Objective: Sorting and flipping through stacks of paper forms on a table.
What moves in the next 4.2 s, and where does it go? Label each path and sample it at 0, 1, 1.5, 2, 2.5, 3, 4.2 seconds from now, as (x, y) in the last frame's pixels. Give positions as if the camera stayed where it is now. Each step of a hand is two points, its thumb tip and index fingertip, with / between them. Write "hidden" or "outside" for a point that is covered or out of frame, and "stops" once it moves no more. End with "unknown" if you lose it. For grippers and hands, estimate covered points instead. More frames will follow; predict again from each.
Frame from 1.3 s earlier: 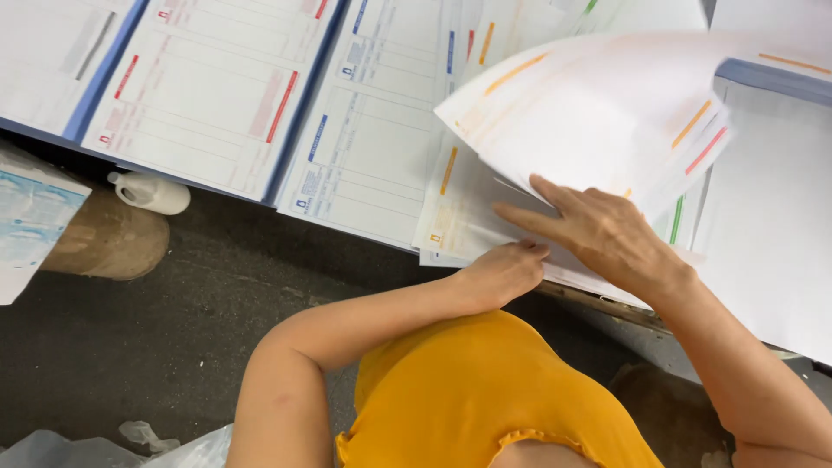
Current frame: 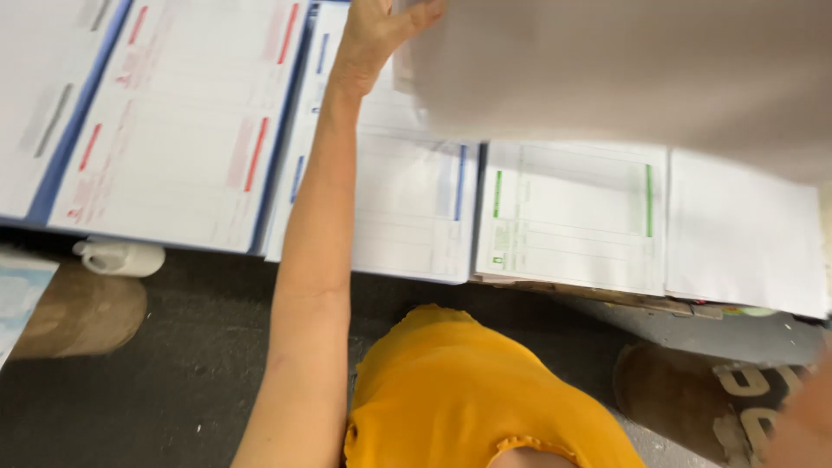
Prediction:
bundle of collated multicolor forms: (624, 65) (688, 154) (772, 238) (761, 213) (756, 197) (722, 251) hidden
left hand: (440, 29)/outside (491, 156)/(493, 123) (433, 172)/(425, 147) (436, 178)/(429, 152) (426, 172)/(417, 147) (386, 172)/(359, 138) (22, 332)/(38, 304)
right hand: (760, 115)/(769, 95) (816, 232)/outside (778, 327)/(807, 332) (759, 307)/(764, 322) (730, 289)/(790, 301) (528, 207)/(525, 181) outside

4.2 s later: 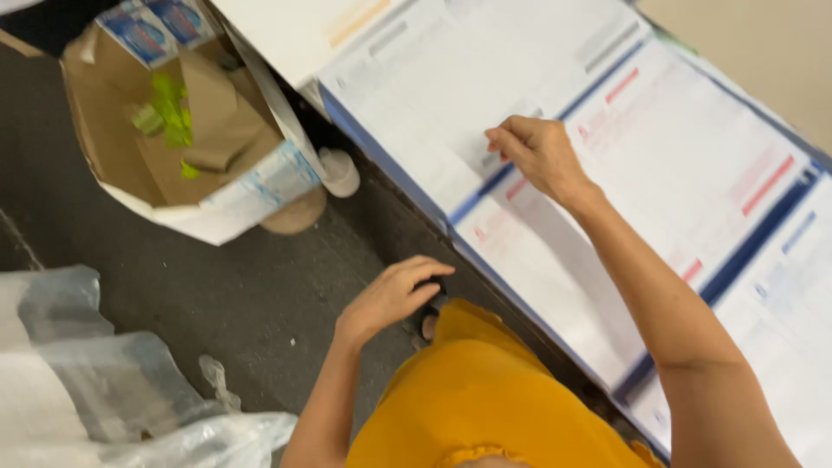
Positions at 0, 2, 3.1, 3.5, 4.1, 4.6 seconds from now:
orange-printed form sheet: (309, 29) hidden (381, 29) (548, 137) (629, 236) (625, 239)
orange-printed form sheet: hidden outside outside (396, 29) (455, 56) (446, 69)
left hand: (438, 292)/(451, 272) (201, 3)/outside outside (338, 106)/(354, 106) (385, 131)/(393, 127) (373, 106)/(375, 101)

